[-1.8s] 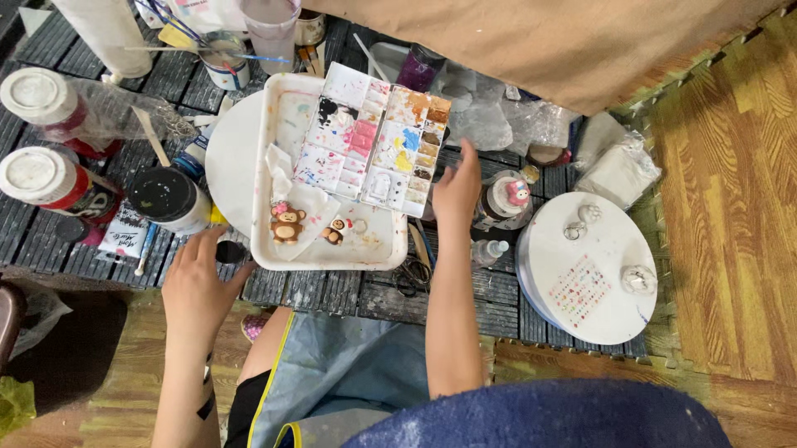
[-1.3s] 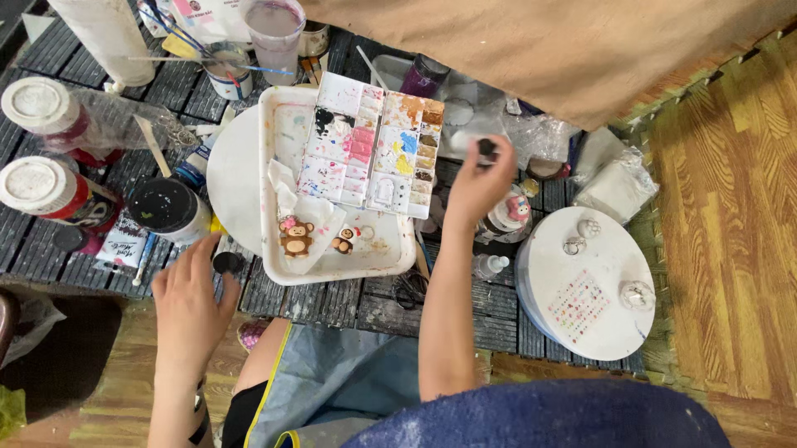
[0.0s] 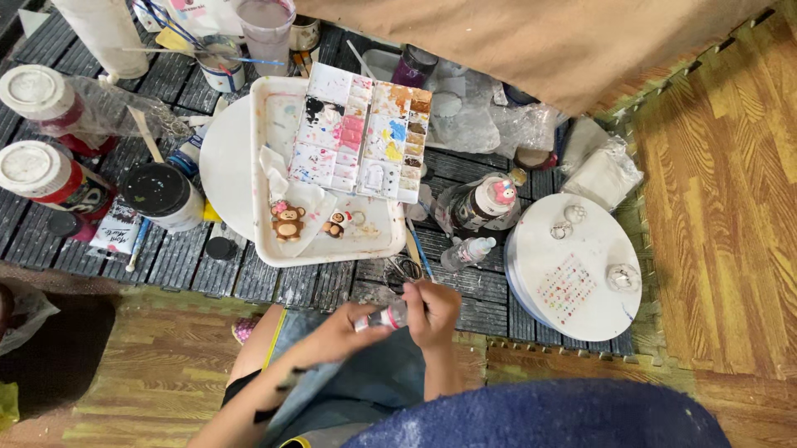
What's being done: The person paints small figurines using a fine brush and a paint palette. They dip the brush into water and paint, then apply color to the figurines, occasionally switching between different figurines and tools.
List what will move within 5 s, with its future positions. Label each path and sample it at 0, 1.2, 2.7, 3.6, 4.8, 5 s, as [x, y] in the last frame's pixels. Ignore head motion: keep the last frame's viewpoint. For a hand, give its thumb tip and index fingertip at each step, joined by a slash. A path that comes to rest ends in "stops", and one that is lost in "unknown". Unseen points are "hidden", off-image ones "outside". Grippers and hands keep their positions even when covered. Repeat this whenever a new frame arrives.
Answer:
small translucent dropper bottle with red label: [382, 320] [367, 310] [367, 298] [383, 276] [373, 261] [337, 239]
small black bottle cap: hidden hidden [389, 277] [409, 263] [422, 271] [431, 281]
left hand: [386, 335]/[382, 331] [385, 328]/[387, 317] [376, 294]/[392, 285] [388, 296]/[394, 265] [376, 279]/[372, 240] [352, 255]/[342, 217]
right hand: [410, 283]/[410, 298] [377, 287]/[381, 292] [387, 289]/[380, 272] [417, 267]/[410, 260] [403, 266]/[406, 264] [411, 273]/[415, 269]

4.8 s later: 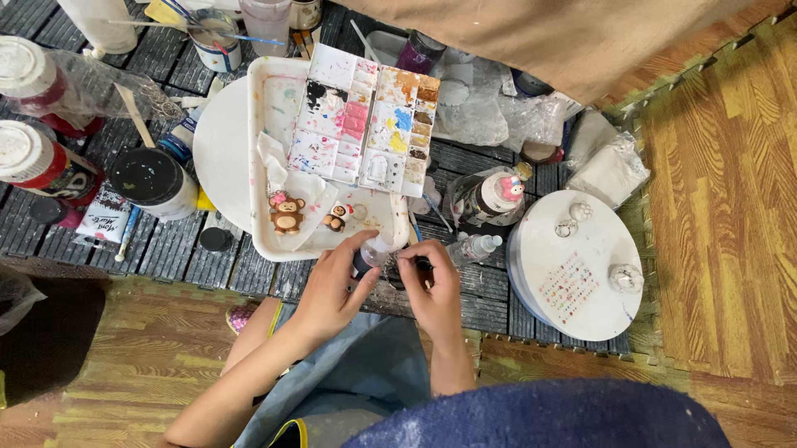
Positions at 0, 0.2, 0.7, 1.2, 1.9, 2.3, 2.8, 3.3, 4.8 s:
small translucent dropper bottle with red label: [372, 254] [336, 231] [302, 161] [309, 164] [309, 164] [309, 162] [309, 162] [310, 160] [312, 155]
small black bottle cap: [422, 265] [431, 275] [411, 296] [410, 292] stops
left hand: [376, 272]/[372, 232] [351, 247]/[342, 208] [304, 183]/[307, 149] [310, 183]/[323, 154] [309, 186]/[323, 160] [307, 183]/[325, 159] [307, 182]/[328, 158] [307, 179]/[329, 156] [316, 175]/[316, 146]
right hand: [403, 259]/[406, 258] [411, 266]/[415, 262] [404, 283]/[406, 281] [402, 277]/[404, 273] stops

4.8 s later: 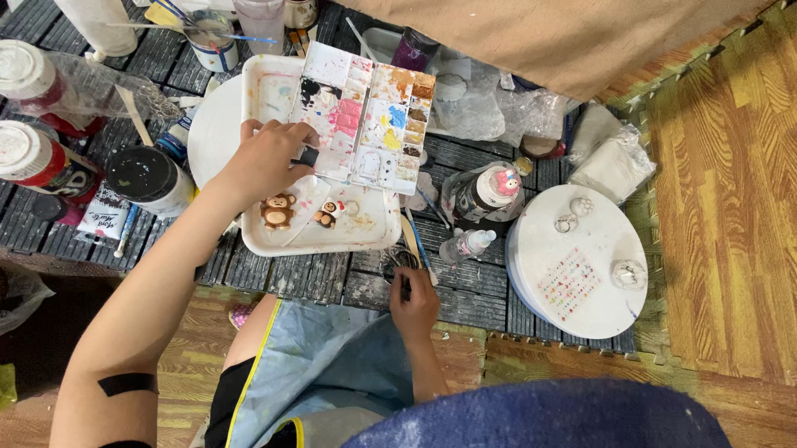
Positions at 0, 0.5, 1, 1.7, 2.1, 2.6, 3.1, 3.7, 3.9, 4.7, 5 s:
small translucent dropper bottle with red label: [305, 154] [305, 154] [305, 153] [304, 154] [307, 162] [343, 279] [325, 303] [318, 289] [306, 284] [300, 289] [293, 294]
small black bottle cap: [405, 287] [405, 287] [404, 287] [404, 290] [416, 282] [379, 259] [354, 282] [338, 272] hidden hidden hidden
left hand: [310, 174]/[309, 146] [311, 175]/[311, 149] [310, 173]/[312, 147] [310, 171]/[309, 152] [291, 157]/[308, 154] [332, 278]/[351, 264] [324, 285]/[350, 301] [330, 297]/[329, 279] [324, 292]/[305, 259] [302, 304]/[293, 271] [290, 306]/[291, 274]
right hand: [397, 274]/[398, 270] [397, 273]/[398, 270] [397, 274]/[398, 270] [396, 275]/[397, 271] [418, 278]/[407, 269] [373, 272]/[383, 250] [357, 298]/[353, 274] [339, 287]/[340, 266] [312, 267]/[327, 262] [301, 266]/[314, 264] [307, 279]/[326, 282]

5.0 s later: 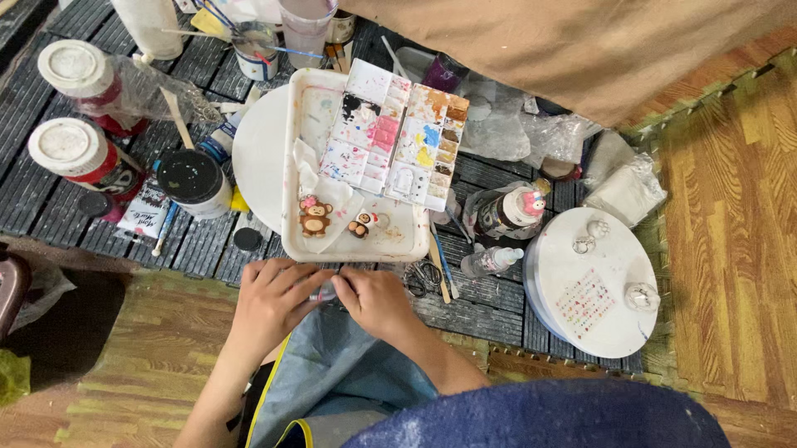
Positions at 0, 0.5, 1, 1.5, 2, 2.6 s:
small translucent dropper bottle with red label: [323, 292] [334, 298] [264, 264] [252, 255] [223, 265] [223, 255]
small black bottle cap: hidden hidden [266, 256] [263, 256] [224, 263] [224, 252]
left hand: [321, 304]/[325, 273] [322, 301]/[333, 278] [277, 260]/[254, 251] [260, 255]/[232, 238] [248, 264]/[208, 242] [244, 259]/[200, 238]
right hand: [335, 279]/[351, 284] [340, 278]/[344, 297] [366, 252]/[366, 253] [351, 59]/[353, 57] [353, 83]/[352, 77] [354, 82]/[364, 82]

